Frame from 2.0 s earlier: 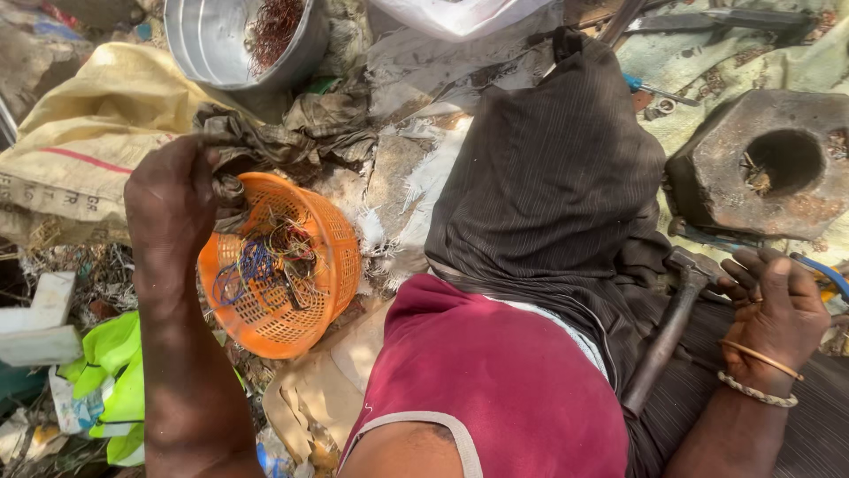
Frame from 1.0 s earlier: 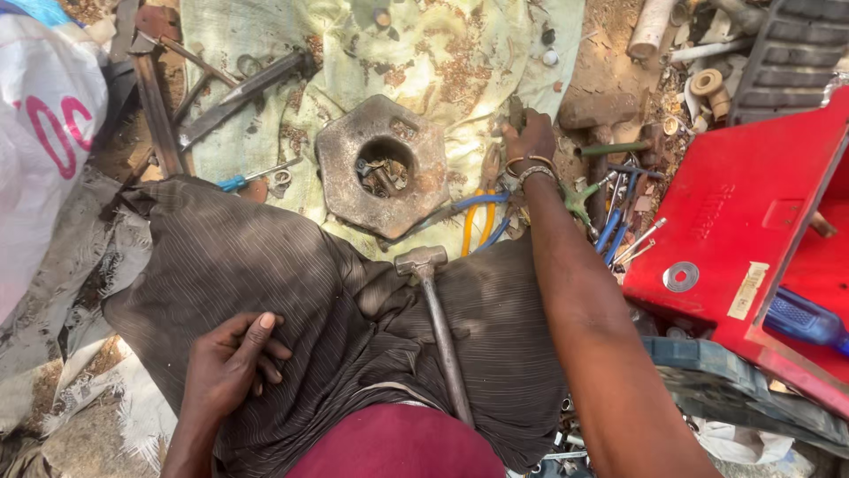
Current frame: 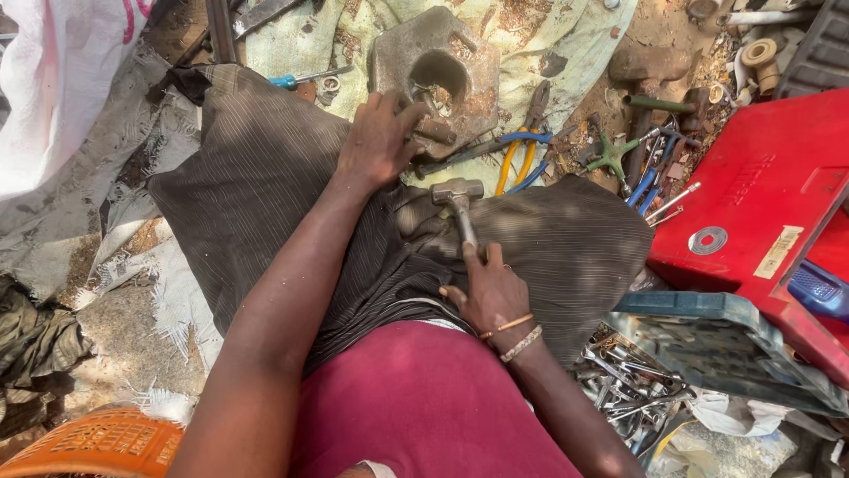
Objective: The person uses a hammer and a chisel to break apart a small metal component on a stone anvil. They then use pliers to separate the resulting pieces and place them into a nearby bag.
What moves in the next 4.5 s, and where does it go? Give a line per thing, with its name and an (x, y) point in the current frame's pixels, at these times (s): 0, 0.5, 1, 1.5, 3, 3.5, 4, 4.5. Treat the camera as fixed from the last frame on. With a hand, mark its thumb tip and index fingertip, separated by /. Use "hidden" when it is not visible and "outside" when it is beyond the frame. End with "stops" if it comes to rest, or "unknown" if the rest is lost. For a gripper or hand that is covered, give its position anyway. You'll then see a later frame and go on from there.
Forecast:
small steel hammer: (468, 239) (466, 258) (466, 261) (467, 258) (606, 164) (508, 240) (491, 238) (573, 188)
small corroded metal fitting: (431, 129) (430, 136) (429, 110) (437, 111) (433, 133) (428, 142) stops
left hand: (416, 148)/(423, 116) (415, 149)/(423, 126) (414, 110)/(421, 128) (421, 114)/(426, 124) (421, 154)/(418, 131) (435, 186)/(438, 124) (421, 163)/(434, 138) (426, 154)/(423, 128)
right hand: (450, 285)/(472, 241) (457, 228)/(447, 229) (454, 236)/(450, 233) (454, 236)/(449, 232) (535, 207)/(591, 171) (498, 235)/(502, 219) (478, 233)/(486, 215) (513, 217)/(570, 189)

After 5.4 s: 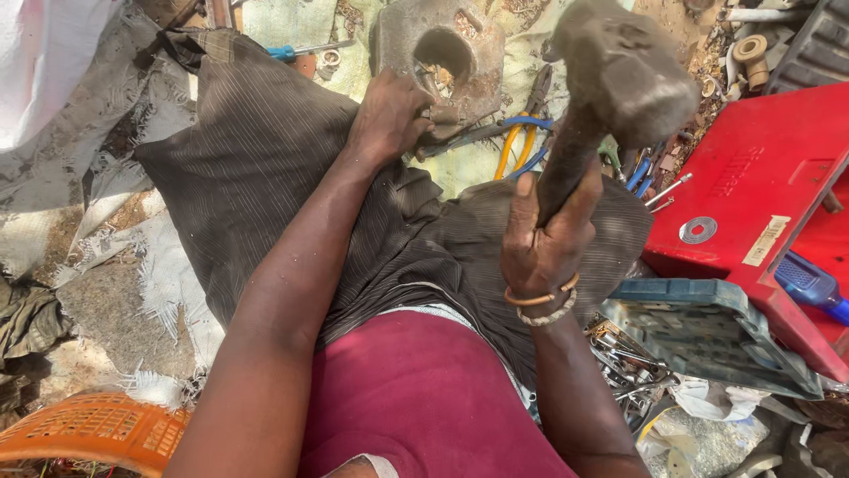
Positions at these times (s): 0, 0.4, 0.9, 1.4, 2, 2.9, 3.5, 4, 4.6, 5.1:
small steel hammer: (581, 139) (567, 125) (578, 131) (502, 232) (475, 237) (473, 244) (475, 244) (524, 287) (524, 287) (477, 250)
rusty brown flat chisel: (220, 13) (220, 13) (220, 13) (220, 13) (220, 13) outside (358, 2) (452, 122) (469, 144) (398, 79)
left hand: (430, 123)/(429, 98) (427, 126)/(425, 106) (426, 128)/(423, 105) (434, 116)/(420, 85) (204, 39)/(199, 83) outside outside (450, 123)/(462, 118) (474, 151)/(480, 146) (436, 119)/(434, 104)
right hand: (520, 183)/(572, 152) (520, 180)/(562, 145) (522, 180)/(565, 149) (495, 218)/(491, 211) (458, 233)/(463, 227) (455, 233)/(460, 226) (457, 230)/(463, 228) (497, 236)/(514, 201) (506, 202)/(510, 181) (447, 258)/(462, 224)

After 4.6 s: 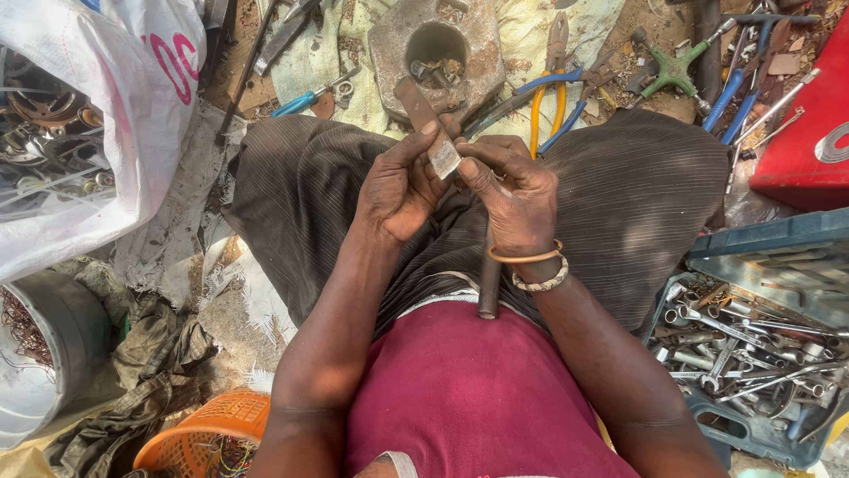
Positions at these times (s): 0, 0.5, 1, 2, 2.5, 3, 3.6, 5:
small steel hammer: (491, 259) (484, 227) (488, 227) (492, 228) (493, 217) (476, 70) (445, 108) (467, 188)
rusty brown flat chisel: (426, 125) (338, 90) (389, 19) (391, 42) (416, 46) (425, 56) (455, 72) outside
left hand: (426, 130)/(442, 122) (382, 112)/(381, 99) (403, 51)/(411, 33) (421, 36)/(425, 73) (448, 50)/(436, 84) (455, 57)/(437, 90) (468, 79)/(442, 103) outside/(346, 20)
right hand: (460, 170)/(463, 148) (453, 241)/(465, 204) (479, 250)/(492, 208) (482, 248)/(504, 197) (477, 201)/(487, 190) (462, 142)/(505, 62) (457, 163)/(476, 134) (451, 78)/(439, 59)

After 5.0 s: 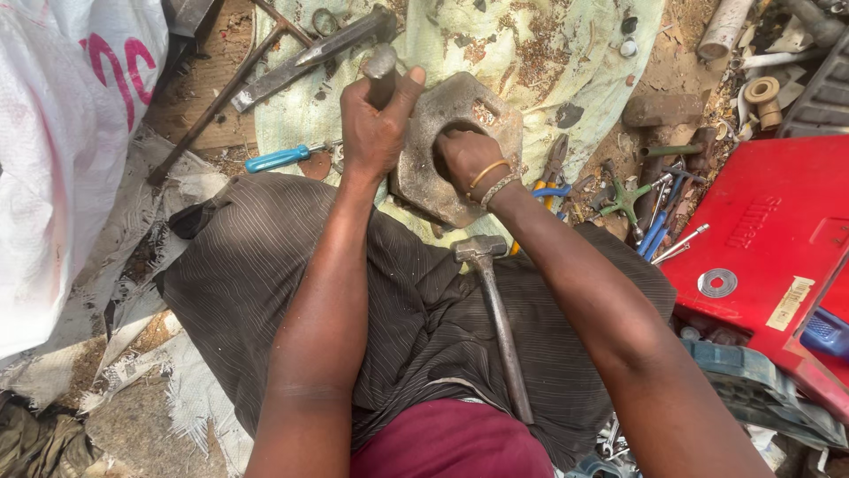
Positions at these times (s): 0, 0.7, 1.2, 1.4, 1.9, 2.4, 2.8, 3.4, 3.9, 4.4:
small corroded metal fitting: hidden (507, 150) (511, 144) (482, 139) (492, 138) (487, 123) (501, 159) (501, 169) (508, 177) (508, 178)
rusty brown flat chisel: (381, 86) (466, 131) (473, 129) (432, 129) (454, 124) (442, 111) (463, 134) (461, 125) (474, 150) (486, 158)
small round brass nut: hidden (529, 155) (550, 149) (631, 161) (610, 171) (584, 163) (310, 99) hidden hidden hidden
left hand: (417, 77)/(405, 117) (490, 183)/(480, 147) (498, 171)/(491, 150) (476, 159)/(477, 147) (491, 165)/(480, 133) (478, 148)/(468, 118) (489, 163)/(488, 155) (494, 146)/(480, 158) (500, 182)/(494, 161) (500, 192)/(499, 176)
right hand: (455, 169)/(446, 146) (520, 157)/(514, 149) (545, 132)/(544, 136) (613, 144)/(614, 147) (594, 193)/(615, 153) (582, 161)/(578, 146) (515, 161)/(518, 128) (526, 170)/(526, 144) (506, 192)/(526, 161) (513, 192)/(526, 162)

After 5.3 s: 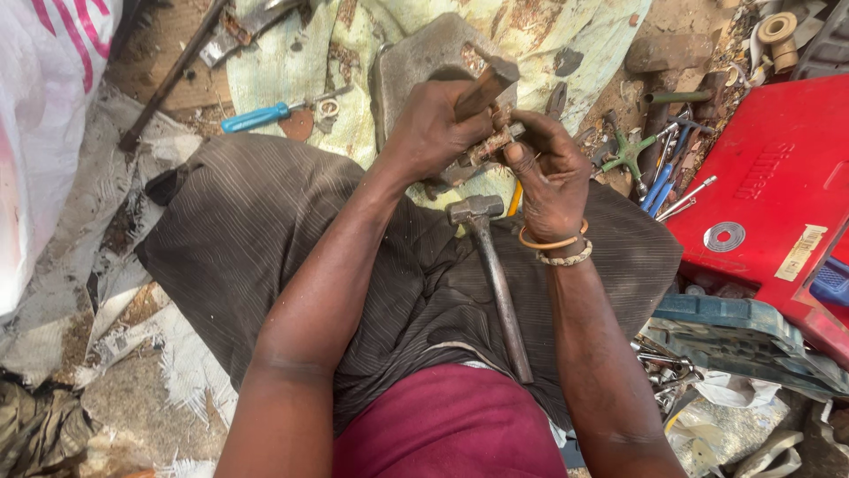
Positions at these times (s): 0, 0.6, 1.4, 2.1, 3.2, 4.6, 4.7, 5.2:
small corroded metal fitting: (495, 142) (560, 162) (635, 280) (568, 234) (553, 239) (443, 157) (446, 158) (448, 167)
rusty brown flat chisel: (479, 96) (545, 174) (691, 365) (665, 310) (635, 274) (578, 266) (573, 260) (525, 225)
left hand: (488, 117)/(481, 126) (518, 172)/(473, 173) (523, 178)/(495, 148) (539, 226)/(527, 211) (534, 210)/(516, 204) (389, 126)/(409, 110) (406, 127)/(416, 128) (462, 104)/(451, 136)
right hand: (507, 150)/(514, 119) (580, 180)/(593, 139) (633, 281)/(648, 240) (560, 259)/(585, 246) (531, 243)/(559, 228) (450, 164)/(443, 145) (449, 167)/(445, 142) (465, 343)/(482, 290)

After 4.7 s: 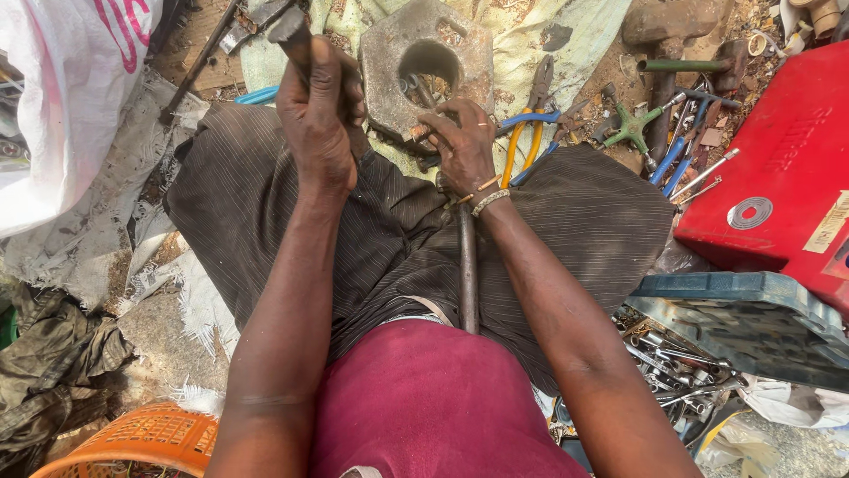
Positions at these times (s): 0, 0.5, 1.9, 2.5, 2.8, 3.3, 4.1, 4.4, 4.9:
rusty brown flat chisel: (312, 73) (350, 90) (310, 50) (312, 85) stops
dark steel chisel with bright tip: (249, 25) (249, 25) (249, 25) (274, 37) (269, 42) (258, 51) (353, 80) (369, 89) (375, 93)
left hand: (320, 65)/(345, 75) (390, 56)/(396, 92) (346, 45)/(324, 42) (254, 50)/(241, 46) (265, 45)/(270, 50) (261, 56)/(274, 56) (409, 81)/(411, 66) (414, 83)/(421, 70) (412, 84)/(425, 98)
right hand: (432, 142)/(421, 116) (442, 306)/(462, 256) (450, 294)/(454, 250) (451, 290)/(454, 251) stops

